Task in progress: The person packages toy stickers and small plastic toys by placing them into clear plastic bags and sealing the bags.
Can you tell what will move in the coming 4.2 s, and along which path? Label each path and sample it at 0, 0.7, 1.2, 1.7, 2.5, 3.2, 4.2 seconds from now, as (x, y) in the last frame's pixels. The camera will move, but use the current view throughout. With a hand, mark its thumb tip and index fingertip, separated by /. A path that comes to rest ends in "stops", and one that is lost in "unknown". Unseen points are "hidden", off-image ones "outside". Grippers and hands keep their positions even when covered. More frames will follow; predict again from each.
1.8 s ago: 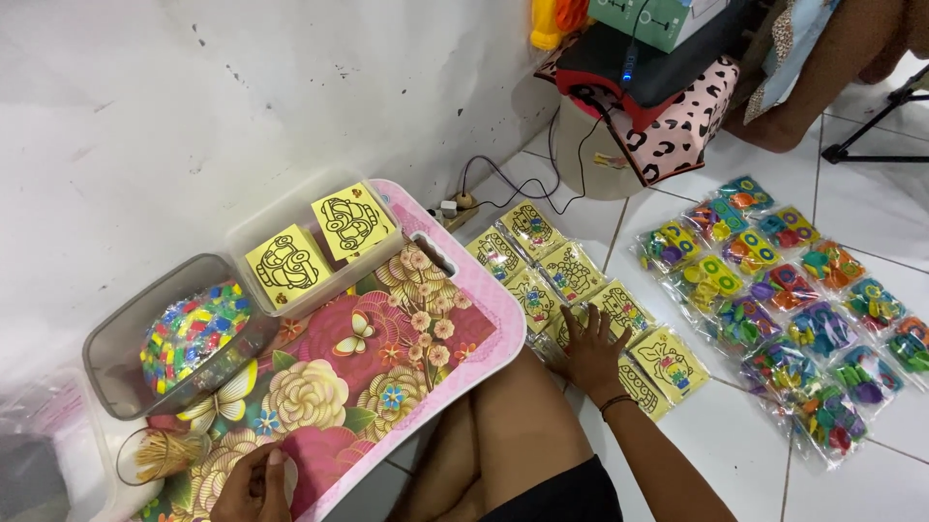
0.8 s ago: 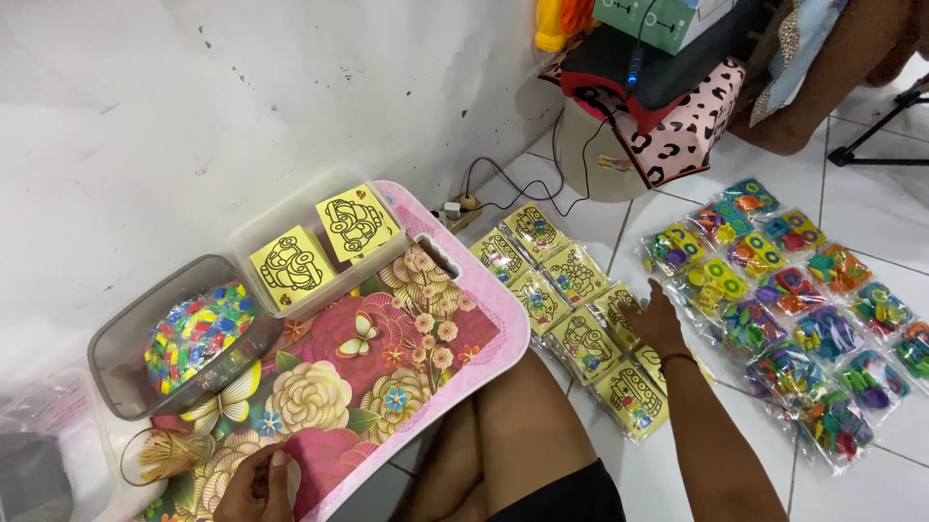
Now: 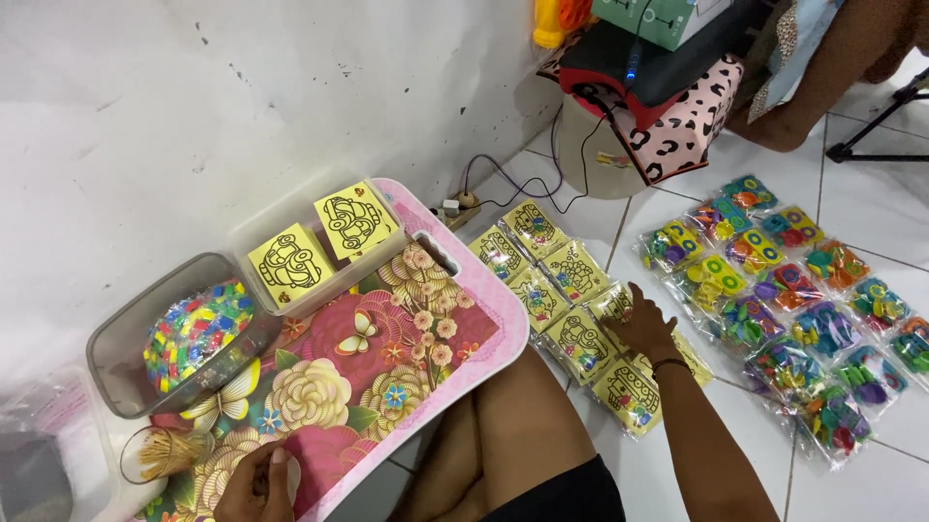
left hand: (281, 459)/(278, 453) (282, 457)/(280, 450) (281, 457)/(277, 449) (281, 456)/(277, 448) (270, 471)/(273, 458) (70, 478)/(62, 463) outside
right hand: (602, 321)/(629, 283) (659, 349)/(678, 324) (644, 349)/(662, 321) (589, 388)/(600, 328) (320, 405)/(298, 362) (300, 399)/(284, 356) (302, 400)/(289, 366)

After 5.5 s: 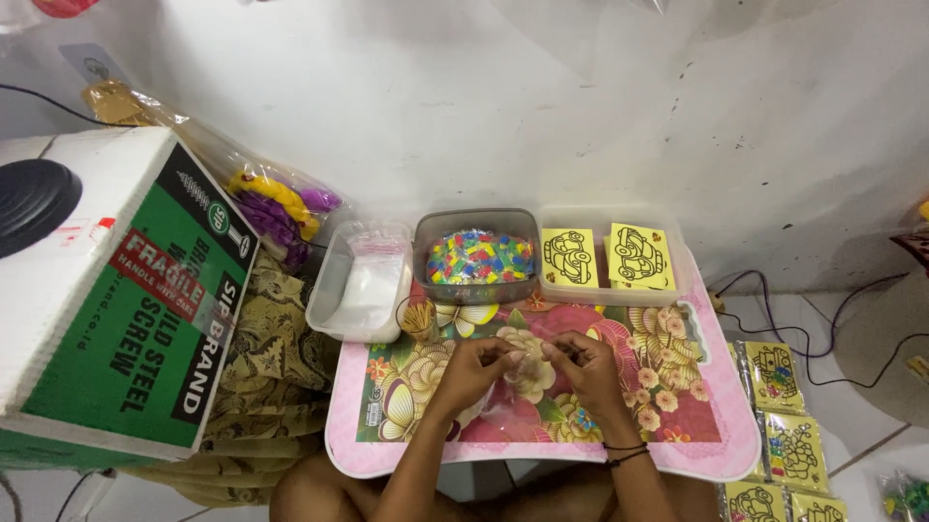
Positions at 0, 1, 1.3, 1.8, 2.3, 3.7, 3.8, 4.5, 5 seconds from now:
clear plastic bag: (518, 374) (522, 370) (526, 361) (523, 359) (521, 359) (534, 339) stops
left hand: (516, 359)/(520, 357) (513, 364)/(510, 364) (511, 375)/(512, 367) (505, 369)/(510, 364) (494, 358)/(505, 357) (502, 351)/(505, 345) stops
right hand: (548, 346)/(544, 346) (569, 335)/(551, 350) (577, 325)/(559, 337) (571, 340)/(555, 340) (567, 334)/(545, 342) (610, 258)/(602, 251) (610, 258)/(604, 256) (635, 269)/(622, 241) (657, 262)/(639, 240)

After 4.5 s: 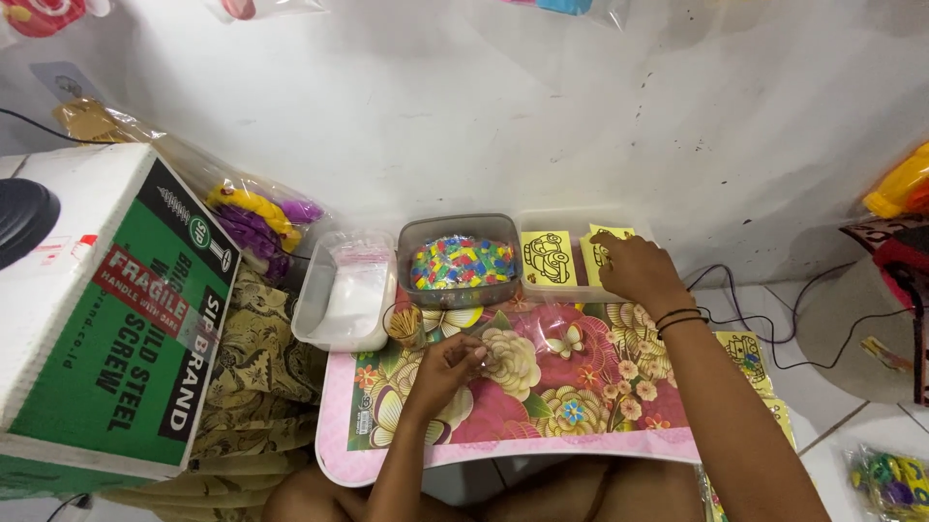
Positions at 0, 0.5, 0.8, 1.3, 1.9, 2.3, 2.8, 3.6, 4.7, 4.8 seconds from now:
yellow car picture card: (607, 251) (602, 260) (617, 279) (611, 326) (602, 326) (603, 322) (599, 321) (579, 333) (538, 342) (533, 343)
right hand: (610, 267)/(596, 241) (630, 259)/(612, 239) (645, 269)/(635, 262) (634, 339)/(652, 306) (621, 345)/(635, 332) (625, 341)/(639, 331) (622, 341)/(640, 326) (610, 341)/(620, 324) (571, 346)/(573, 329) (571, 342)/(569, 326)

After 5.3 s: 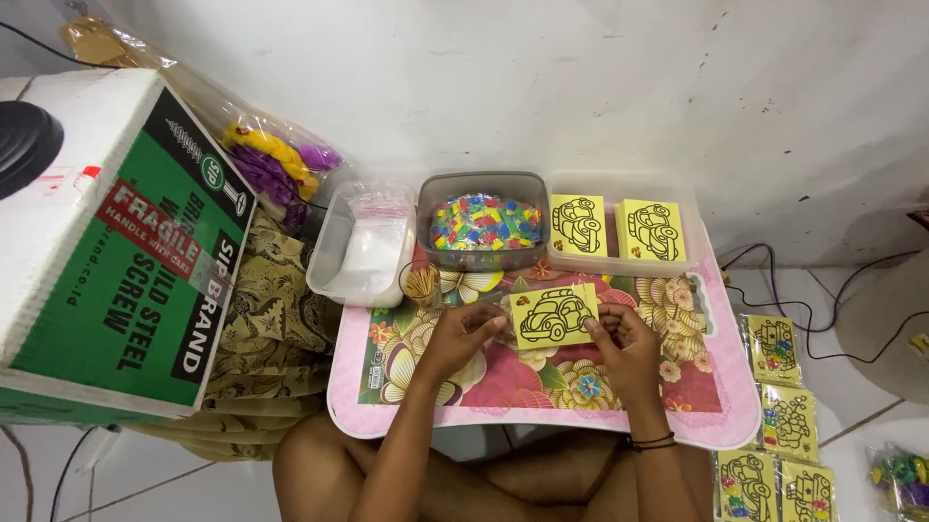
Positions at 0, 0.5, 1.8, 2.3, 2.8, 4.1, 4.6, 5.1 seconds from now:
clear plastic bag: (534, 322) (535, 322) (534, 330) (533, 333) (530, 339) stops
yellow car picture card: (555, 316) (543, 318) (528, 330) (523, 333) (515, 339) stops
left hand: (505, 324)/(512, 322) (503, 325)/(506, 320) (504, 326)/(505, 322) (504, 332)/(506, 324) (508, 338)/(501, 336) (506, 332)/(505, 326) (505, 339)/(504, 321) (507, 342)/(507, 324)
right hand: (587, 323)/(593, 310) (591, 328)/(589, 311) (577, 333)/(573, 324) (570, 342)/(568, 325) (563, 355)/(563, 334) (566, 351)/(559, 328) (567, 353)/(560, 337) (571, 342)/(560, 336)

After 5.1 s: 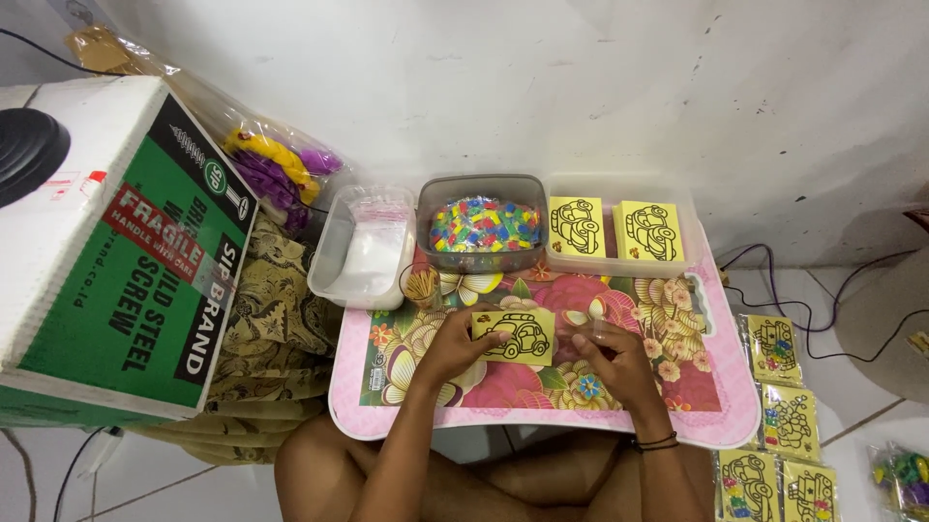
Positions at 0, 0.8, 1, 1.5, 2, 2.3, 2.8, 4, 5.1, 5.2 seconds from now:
clear plastic bag: (528, 336) (528, 335) (529, 334) (528, 335) (527, 333) (527, 332) (527, 325) (514, 322) (524, 318) (525, 320)
small multicolored packet strip: hidden hidden hidden hidden hidden hidden hidden (478, 208) (605, 224) (621, 263)
right hand: (571, 340)/(561, 334) (590, 322)/(578, 333) (593, 322)/(579, 333) (567, 346)/(556, 329) (574, 343)/(563, 336) (586, 330)/(576, 340) (597, 316)/(594, 338) (500, 214)/(480, 211) (632, 220)/(631, 207) (642, 258)/(644, 252)

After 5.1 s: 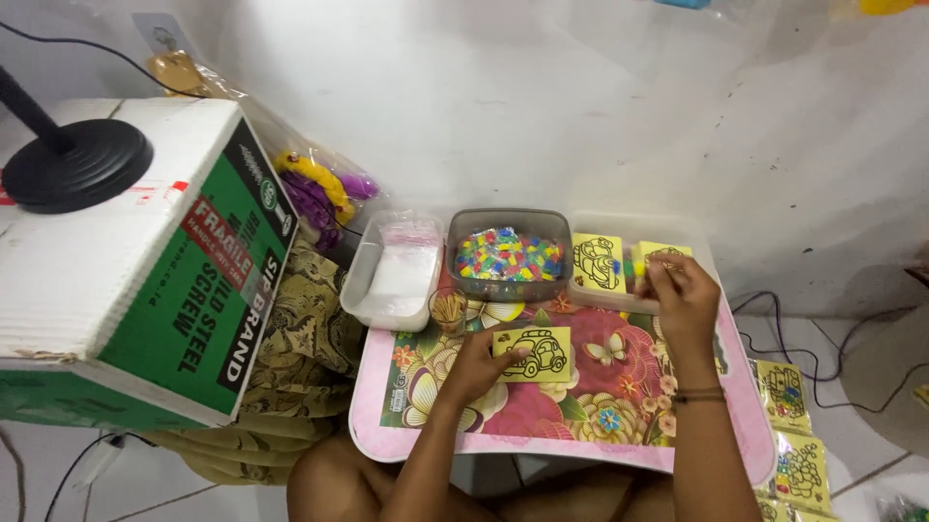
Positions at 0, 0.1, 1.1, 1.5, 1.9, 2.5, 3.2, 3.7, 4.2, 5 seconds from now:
clear plastic bag: (546, 354) (547, 355) (548, 362) (547, 362) (550, 370) (547, 368) (563, 370) (562, 379) (563, 383) (558, 374)
yellow car picture card: (533, 354) (532, 355) (533, 362) (534, 363) (535, 369) (533, 366) (548, 370) (546, 376) (549, 380) (542, 372)
small multicolored packet strip: (629, 268) (641, 306) (561, 352) (549, 357) (543, 362) (540, 363) (536, 352) stops
left hand: (528, 359)/(527, 339) (529, 358)/(528, 340) (529, 359)/(527, 346) (534, 365)/(527, 356) (529, 369)/(522, 364) (525, 361)/(519, 361) (528, 363)/(524, 369) (529, 363)/(521, 374) (524, 358)/(515, 378) (518, 349)/(516, 367)
right hand: (654, 266)/(653, 254) (661, 302)/(663, 297) (587, 355)/(594, 345) (562, 356)/(585, 326) (557, 369)/(568, 358) (563, 369)/(558, 365) (567, 358)/(574, 373) (566, 366)/(567, 361) (566, 367)/(564, 362) (565, 365)/(565, 352)

